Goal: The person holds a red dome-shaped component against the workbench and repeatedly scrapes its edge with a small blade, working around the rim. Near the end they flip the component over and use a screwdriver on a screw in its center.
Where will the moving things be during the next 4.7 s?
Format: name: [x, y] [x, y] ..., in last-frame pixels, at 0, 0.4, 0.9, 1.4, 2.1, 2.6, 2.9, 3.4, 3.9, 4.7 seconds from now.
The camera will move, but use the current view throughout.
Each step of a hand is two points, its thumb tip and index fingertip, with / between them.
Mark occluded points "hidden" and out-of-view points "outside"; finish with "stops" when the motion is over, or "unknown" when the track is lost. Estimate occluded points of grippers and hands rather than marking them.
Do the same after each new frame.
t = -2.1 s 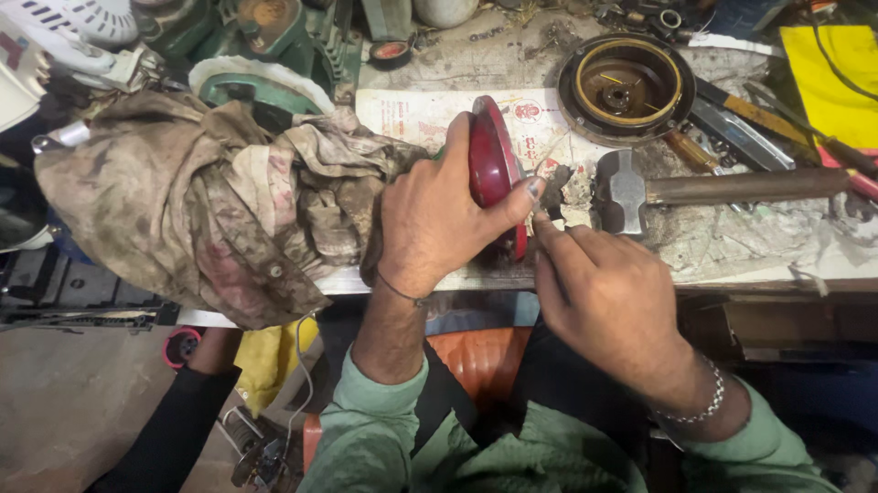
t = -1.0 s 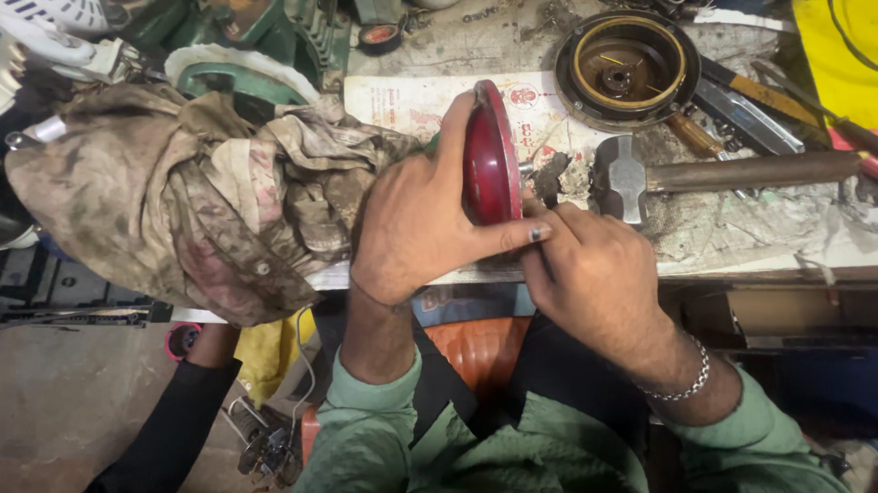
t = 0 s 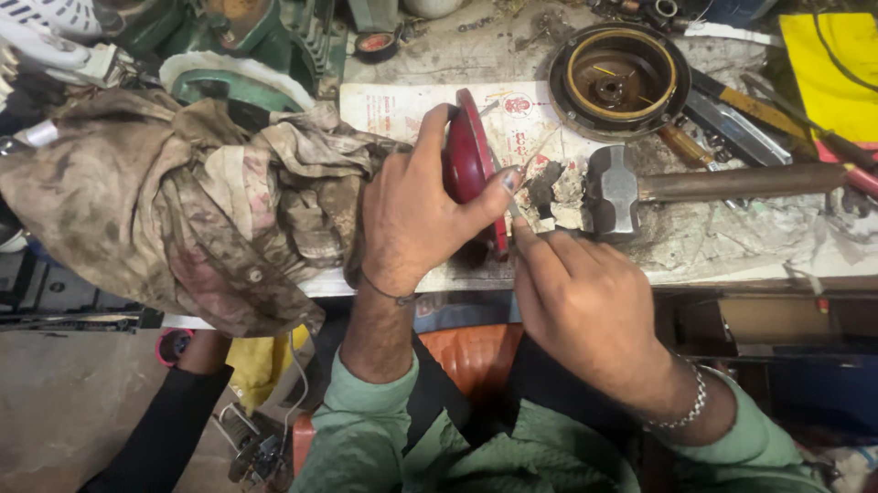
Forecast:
left hand: [517, 180]/[451, 108] [519, 224]/[446, 101] [519, 188]/[451, 115] [539, 226]/[459, 99] [520, 188]/[462, 110] [524, 229]/[459, 93] [536, 197]/[456, 97] [523, 192]/[450, 98] [528, 197]/[454, 103] [534, 226]/[459, 94]
right hand: [529, 264]/[521, 230] [524, 255]/[529, 248] [528, 262]/[520, 222] [531, 259]/[541, 247] [532, 262]/[524, 226] [525, 257]/[531, 235] [538, 263]/[535, 231] [537, 262]/[531, 225] [534, 261]/[526, 223] [529, 262]/[535, 240]

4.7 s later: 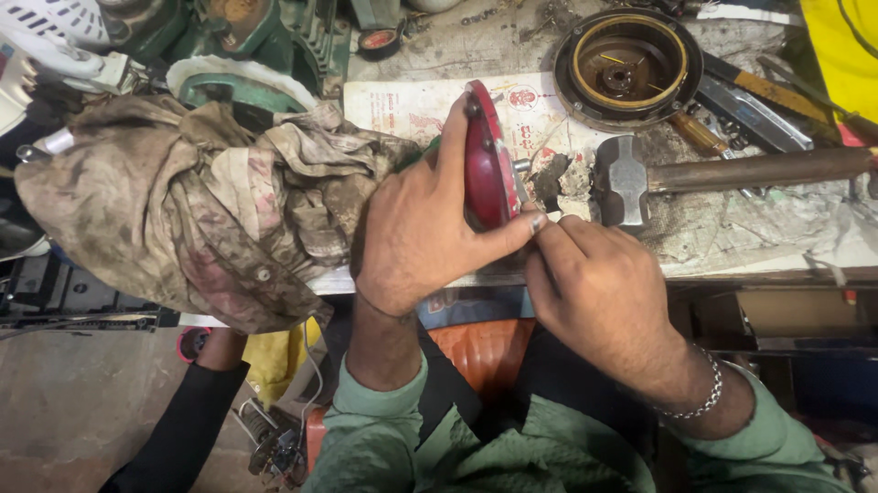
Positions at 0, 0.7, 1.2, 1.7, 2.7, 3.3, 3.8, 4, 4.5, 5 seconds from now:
thin metal file with dark handle: [525, 200] [535, 216] [537, 201] [535, 208] [537, 209] [522, 198] [525, 197] [525, 196] [529, 199] [535, 197]
left hand: [541, 220]/[463, 88] [529, 192]/[455, 101] [545, 218]/[475, 83] [523, 191]/[456, 101] [535, 188]/[455, 95] [489, 265]/[441, 102] [485, 223]/[441, 95] [458, 130]/[439, 103] [472, 233]/[471, 161] [466, 254]/[483, 145]
right hand: [538, 257]/[543, 234] [539, 262]/[531, 224] [544, 249]/[551, 233] [540, 260]/[536, 221] [543, 259]/[536, 218] [544, 259]/[532, 220] [542, 257]/[533, 218] stops

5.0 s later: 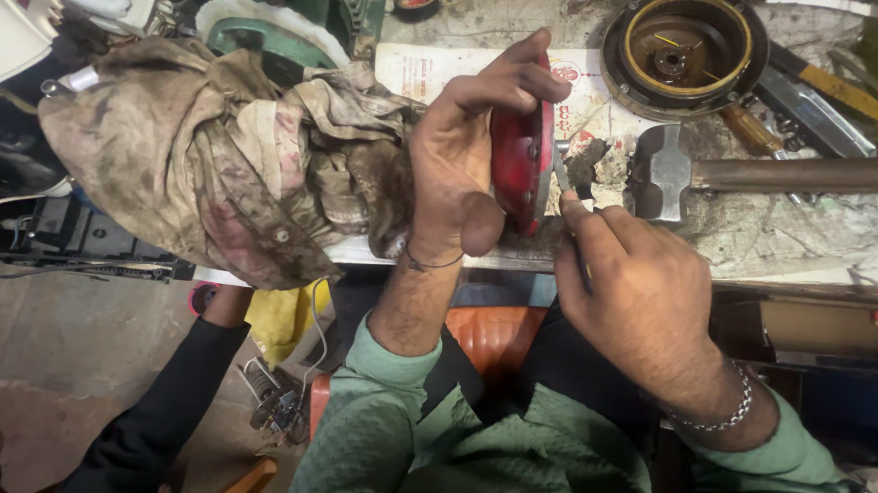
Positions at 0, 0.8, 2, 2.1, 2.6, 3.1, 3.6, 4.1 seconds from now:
red dome-shaped motor housing: [523, 148] [503, 142] [521, 152] [523, 152] [517, 153] [486, 146] [493, 149] [498, 149]
thin metal file with dark handle: [564, 182] [552, 183] [561, 185] [566, 183] [565, 193] [549, 231] [531, 244] [539, 232]
left hand: [489, 234]/[517, 121] [511, 163]/[538, 127] [531, 197]/[540, 66] [531, 200]/[544, 66] [509, 210]/[539, 56] [316, 162]/[445, 32] [320, 179]/[470, 45] [341, 188]/[481, 58]
right hand: [566, 242]/[565, 201] [560, 244]/[558, 206] [566, 244]/[566, 210] [568, 241]/[570, 210] [568, 246]/[570, 213] [561, 280]/[558, 246] [548, 299]/[546, 270] [546, 282]/[546, 249]

